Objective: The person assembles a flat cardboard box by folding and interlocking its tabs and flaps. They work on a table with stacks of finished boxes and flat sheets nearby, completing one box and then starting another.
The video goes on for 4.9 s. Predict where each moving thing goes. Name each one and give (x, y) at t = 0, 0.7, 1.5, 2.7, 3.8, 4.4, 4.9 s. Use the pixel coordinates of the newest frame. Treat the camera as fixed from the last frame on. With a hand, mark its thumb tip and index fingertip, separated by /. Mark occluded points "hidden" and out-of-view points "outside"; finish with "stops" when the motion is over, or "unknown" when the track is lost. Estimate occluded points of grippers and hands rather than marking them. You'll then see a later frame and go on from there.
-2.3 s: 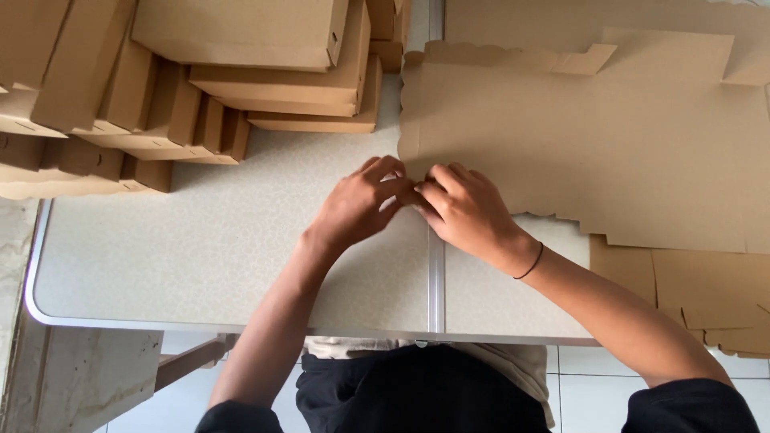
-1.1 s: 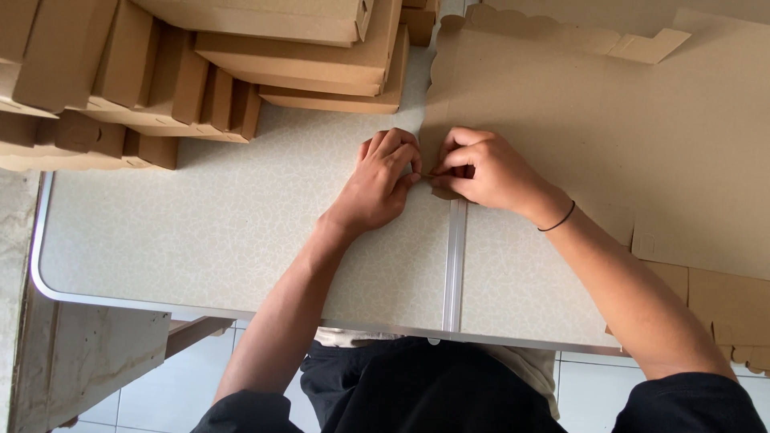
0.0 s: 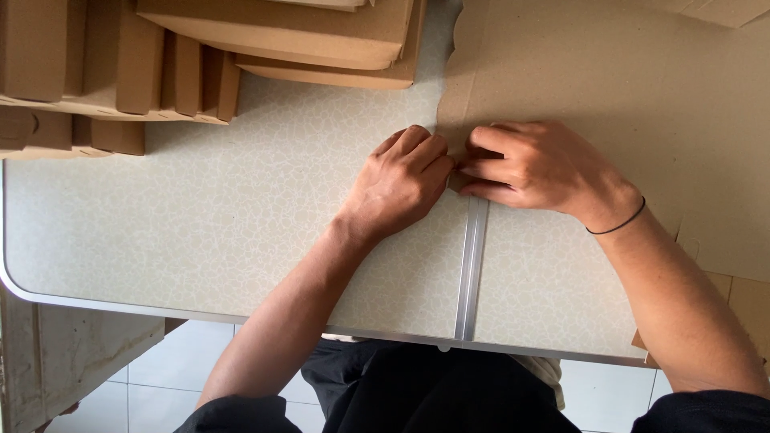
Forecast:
flat die-cut cardboard box blank: (656, 120) (649, 130) (650, 127) (647, 145) (717, 168) (724, 174) (713, 160)
left hand: (438, 159)/(436, 167) (438, 156)/(435, 164) (439, 155)/(435, 154) (411, 153)/(429, 122) (455, 200)/(470, 182) (501, 198)/(507, 198) (555, 192)/(554, 202)
right hand: (460, 183)/(486, 175) (459, 184)/(479, 177) (450, 160)/(461, 156) (438, 146)/(460, 138) (526, 204)/(524, 204) (599, 233)/(605, 221) (598, 214)/(601, 212)

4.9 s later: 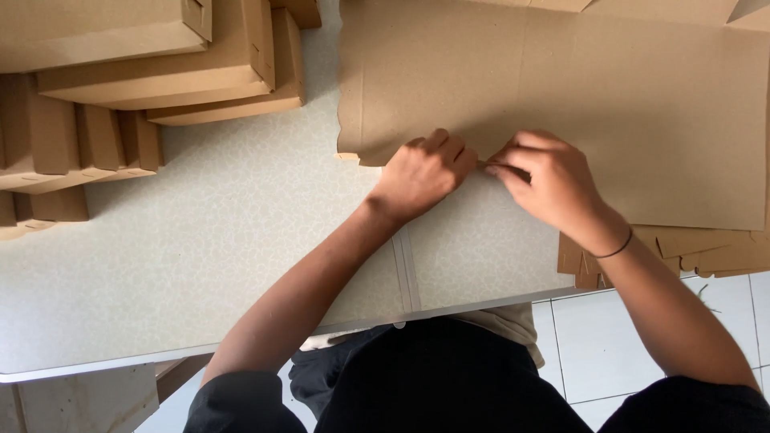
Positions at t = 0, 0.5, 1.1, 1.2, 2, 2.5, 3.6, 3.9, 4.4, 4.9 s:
flat die-cut cardboard box blank: (556, 96) (553, 87) (557, 85) (559, 85) (554, 88) (548, 83) (557, 91) (557, 88) (538, 91) (538, 90)
left hand: (451, 157)/(452, 167) (470, 143)/(459, 144) (465, 130)/(459, 131) (458, 126)/(462, 111) (451, 139)/(456, 116) (406, 136)/(398, 121) (489, 194)/(512, 147) (490, 174)/(504, 154) (462, 151)/(486, 155) (457, 147)/(487, 148)
right hand: (492, 167)/(494, 165) (493, 150)/(493, 154) (467, 142)/(481, 130) (462, 140)/(480, 124) (465, 154)/(483, 130) (465, 153)/(480, 134) (530, 203)/(530, 151) (527, 207)/(535, 152) (523, 195)/(515, 176) (534, 179)/(521, 173)

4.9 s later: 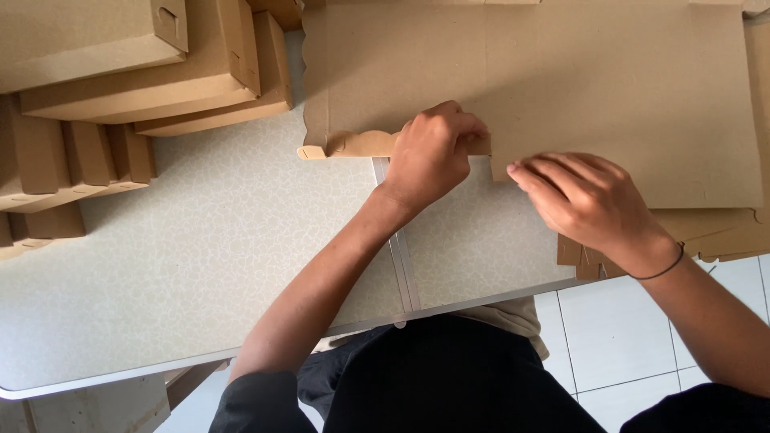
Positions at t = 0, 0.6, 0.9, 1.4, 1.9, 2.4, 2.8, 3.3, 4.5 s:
flat die-cut cardboard box blank: (527, 82) (534, 73) (533, 74) (536, 73) (537, 76) (538, 71) (546, 68) (553, 69) (539, 69)
left hand: (449, 143)/(479, 143) (491, 151)/(482, 141) (502, 149)/(484, 136) (495, 145)/(504, 124) (501, 138)/(520, 139) (508, 135)/(531, 107) (523, 131)/(552, 116) (545, 169)/(570, 150) (615, 171)/(639, 110)
right hand: (528, 173)/(514, 167) (531, 125)/(517, 129) (524, 127)/(513, 118) (528, 145)/(532, 107) (534, 156)/(533, 103) (538, 157)/(545, 104) (597, 223)/(604, 142) (617, 163)/(605, 162) (625, 149)/(645, 89)

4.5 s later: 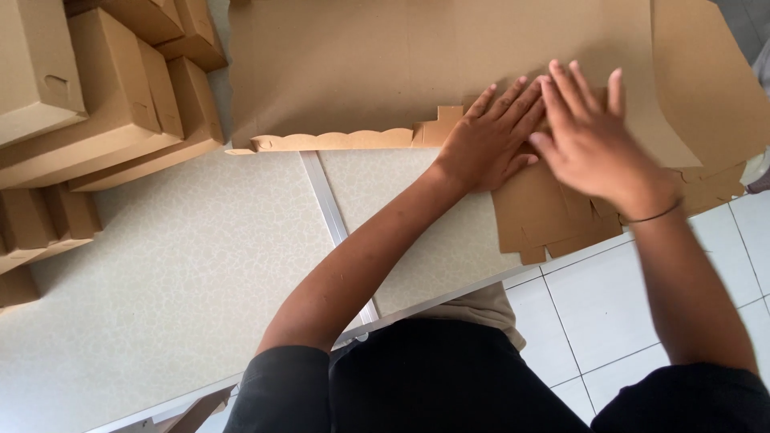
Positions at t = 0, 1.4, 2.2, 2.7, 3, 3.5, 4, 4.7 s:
flat die-cut cardboard box blank: (448, 72) (440, 77) (442, 68) (441, 64) (440, 67) (444, 65) (439, 69) (431, 78)
left hand: (540, 155)/(547, 96) (531, 156)/(528, 103) (488, 148)/(445, 90) (488, 148)/(447, 90) (484, 148)/(453, 88) (469, 128)/(471, 92) (459, 135)/(461, 119) (595, 147)/(610, 97)
right hand: (535, 134)/(543, 76) (528, 152)/(536, 94) (512, 170)/(505, 115) (485, 168)/(478, 109) (567, 168)/(579, 90) (629, 172)/(637, 125) (629, 110)/(638, 103) (633, 96)/(631, 88)

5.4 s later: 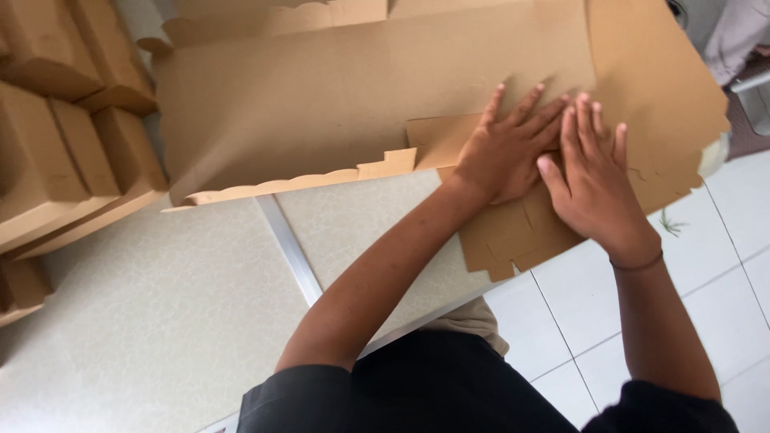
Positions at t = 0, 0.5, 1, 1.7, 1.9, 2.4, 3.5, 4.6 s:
flat die-cut cardboard box blank: (385, 96) (389, 95) (389, 95) (385, 95) (386, 94) (387, 94) (386, 94) (518, 111)
left hand: (558, 157)/(576, 109) (555, 156)/(570, 108) (553, 151)/(542, 92) (552, 148)/(552, 94) (553, 146)/(569, 109) (553, 147)/(570, 111) (552, 147)/(566, 112) (495, 290)/(484, 295)
right hand: (548, 153)/(570, 103) (531, 178)/(567, 122) (542, 172)/(571, 125) (581, 99)/(580, 98) (580, 102)/(582, 94) (538, 181)/(572, 125) (541, 178)/(570, 128) (540, 333)/(528, 343)

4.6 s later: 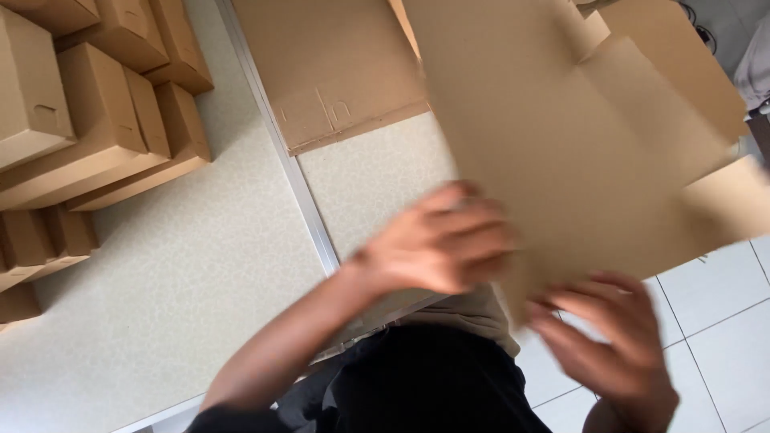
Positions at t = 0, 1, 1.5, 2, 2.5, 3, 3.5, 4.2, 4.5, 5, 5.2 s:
flat die-cut cardboard box blank: (535, 84) (414, 78) (414, 77) (412, 78) (410, 74) (410, 115) (405, 109) (391, 68) (384, 65) (377, 62) (378, 70)
left hand: (508, 244)/(497, 251) (352, 258)/(349, 232) (371, 201)/(380, 172) (431, 239)/(440, 184) (421, 238)/(425, 184) (322, 156)/(363, 145) (309, 178)/(353, 162) (284, 137)/(306, 117) (298, 147)/(288, 118) (398, 165)/(417, 97) (397, 156)/(405, 88)
right hand: (550, 303)/(539, 311) (505, 240)/(479, 241) (483, 201)/(511, 187) (422, 241)/(435, 168) (407, 255)/(427, 181) (439, 289)/(421, 248) (548, 127)/(504, 127) (558, 75)/(695, 34) (390, 75)/outside (369, 14)/outside (362, 26)/(400, 27)

